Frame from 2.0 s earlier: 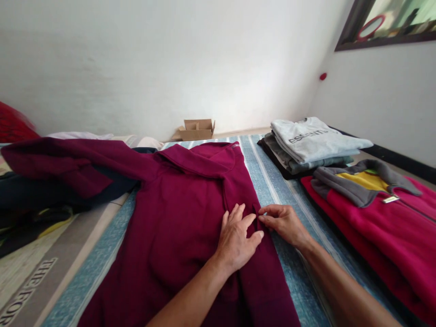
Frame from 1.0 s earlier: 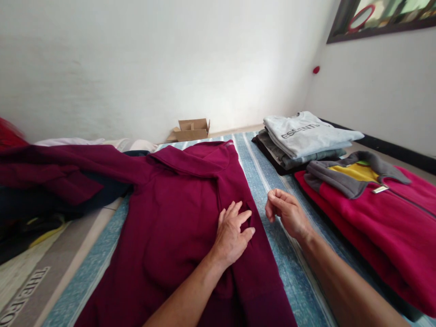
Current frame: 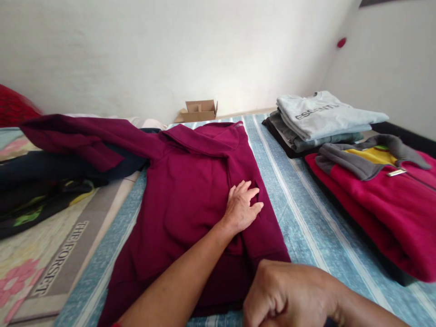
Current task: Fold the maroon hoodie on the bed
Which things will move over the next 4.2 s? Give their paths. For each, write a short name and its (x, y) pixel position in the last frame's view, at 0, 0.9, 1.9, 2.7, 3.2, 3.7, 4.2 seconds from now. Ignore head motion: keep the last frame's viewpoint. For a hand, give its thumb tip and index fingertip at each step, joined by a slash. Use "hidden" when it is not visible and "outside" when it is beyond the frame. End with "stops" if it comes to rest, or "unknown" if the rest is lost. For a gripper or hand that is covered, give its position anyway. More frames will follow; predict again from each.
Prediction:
left hand: (261, 205)/(259, 191) (244, 235)/(239, 249) (254, 248)/(251, 251) (252, 249)/(250, 250) (252, 249)/(249, 249) (252, 248)/(247, 254) (246, 232)/(243, 240)

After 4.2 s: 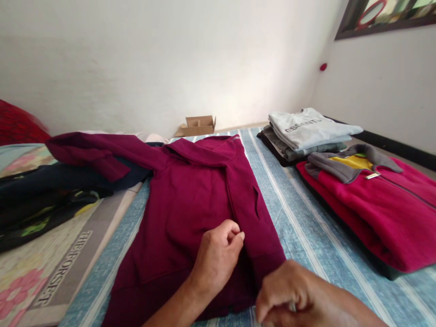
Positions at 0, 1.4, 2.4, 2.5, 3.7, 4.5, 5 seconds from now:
left hand: (243, 234)/(242, 241) (250, 219)/(243, 203) (251, 219)/(244, 202) (251, 220)/(248, 203) (254, 214)/(260, 210) (253, 214)/(257, 214) (251, 213)/(255, 215)

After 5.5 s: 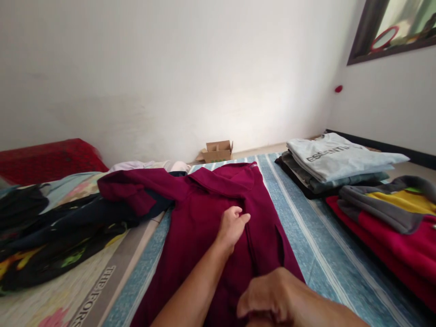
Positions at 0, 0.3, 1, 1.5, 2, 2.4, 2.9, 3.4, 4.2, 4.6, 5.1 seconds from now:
maroon hoodie: (213, 236) (213, 229) (213, 222) stops
left hand: (249, 217)/(246, 211) (237, 193)/(237, 193) (239, 192)/(232, 194) (240, 192)/(232, 196) (240, 191)/(234, 194) (240, 191)/(232, 195) (240, 191)/(232, 196) (239, 190)/(232, 193) stops

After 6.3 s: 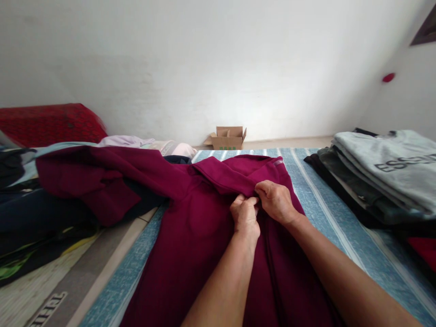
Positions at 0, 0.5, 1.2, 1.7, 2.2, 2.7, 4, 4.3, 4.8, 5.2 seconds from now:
right hand: (258, 189)/(256, 195) (268, 182)/(270, 189) (263, 193)/(261, 194) (270, 183)/(272, 190) (274, 184)/(277, 191) (263, 193)/(261, 195) (273, 194)/(275, 199) (273, 197)/(273, 200) (274, 192)/(277, 196) (280, 183)/(283, 189)

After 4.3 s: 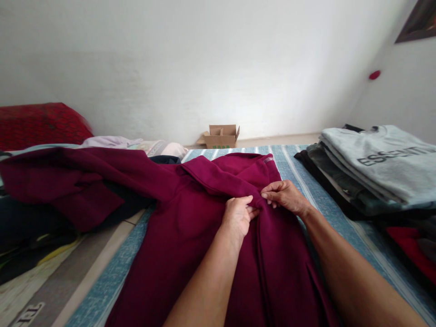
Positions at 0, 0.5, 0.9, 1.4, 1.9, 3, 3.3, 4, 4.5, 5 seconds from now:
left hand: (254, 199)/(251, 197) (253, 198)/(251, 196) (252, 197)/(246, 196) (237, 193)/(231, 192) (239, 195)/(230, 196) (234, 190)/(230, 191) (233, 191)/(228, 195) (235, 190)/(227, 196) (235, 189)/(229, 193) (236, 188)/(228, 197)
right hand: (261, 195)/(262, 198) (262, 190)/(265, 194) (268, 181)/(271, 187) (250, 185)/(254, 192) (237, 184)/(236, 189) (241, 181)/(244, 188) (239, 182)/(240, 187) (238, 185)/(238, 189) (242, 181)/(245, 187) (239, 187)/(237, 191)

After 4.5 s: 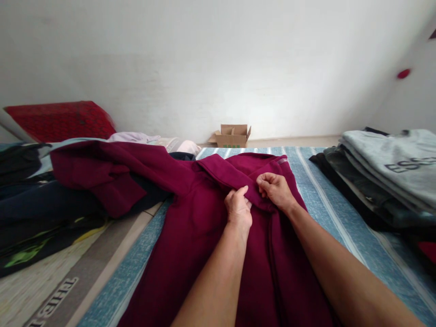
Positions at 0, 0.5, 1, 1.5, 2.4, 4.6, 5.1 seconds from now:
maroon hoodie: (221, 228) (221, 228) (222, 228) (228, 235) (226, 279) stops
left hand: (249, 187)/(242, 191) (250, 186)/(241, 194) (251, 186)/(241, 194) (250, 188)/(241, 196) (243, 257)/(240, 253) (249, 279)/(240, 264) (248, 273)/(241, 264)
right hand: (256, 180)/(259, 186) (253, 185)/(250, 189) (265, 173)/(267, 181) (273, 256)/(272, 283) unknown

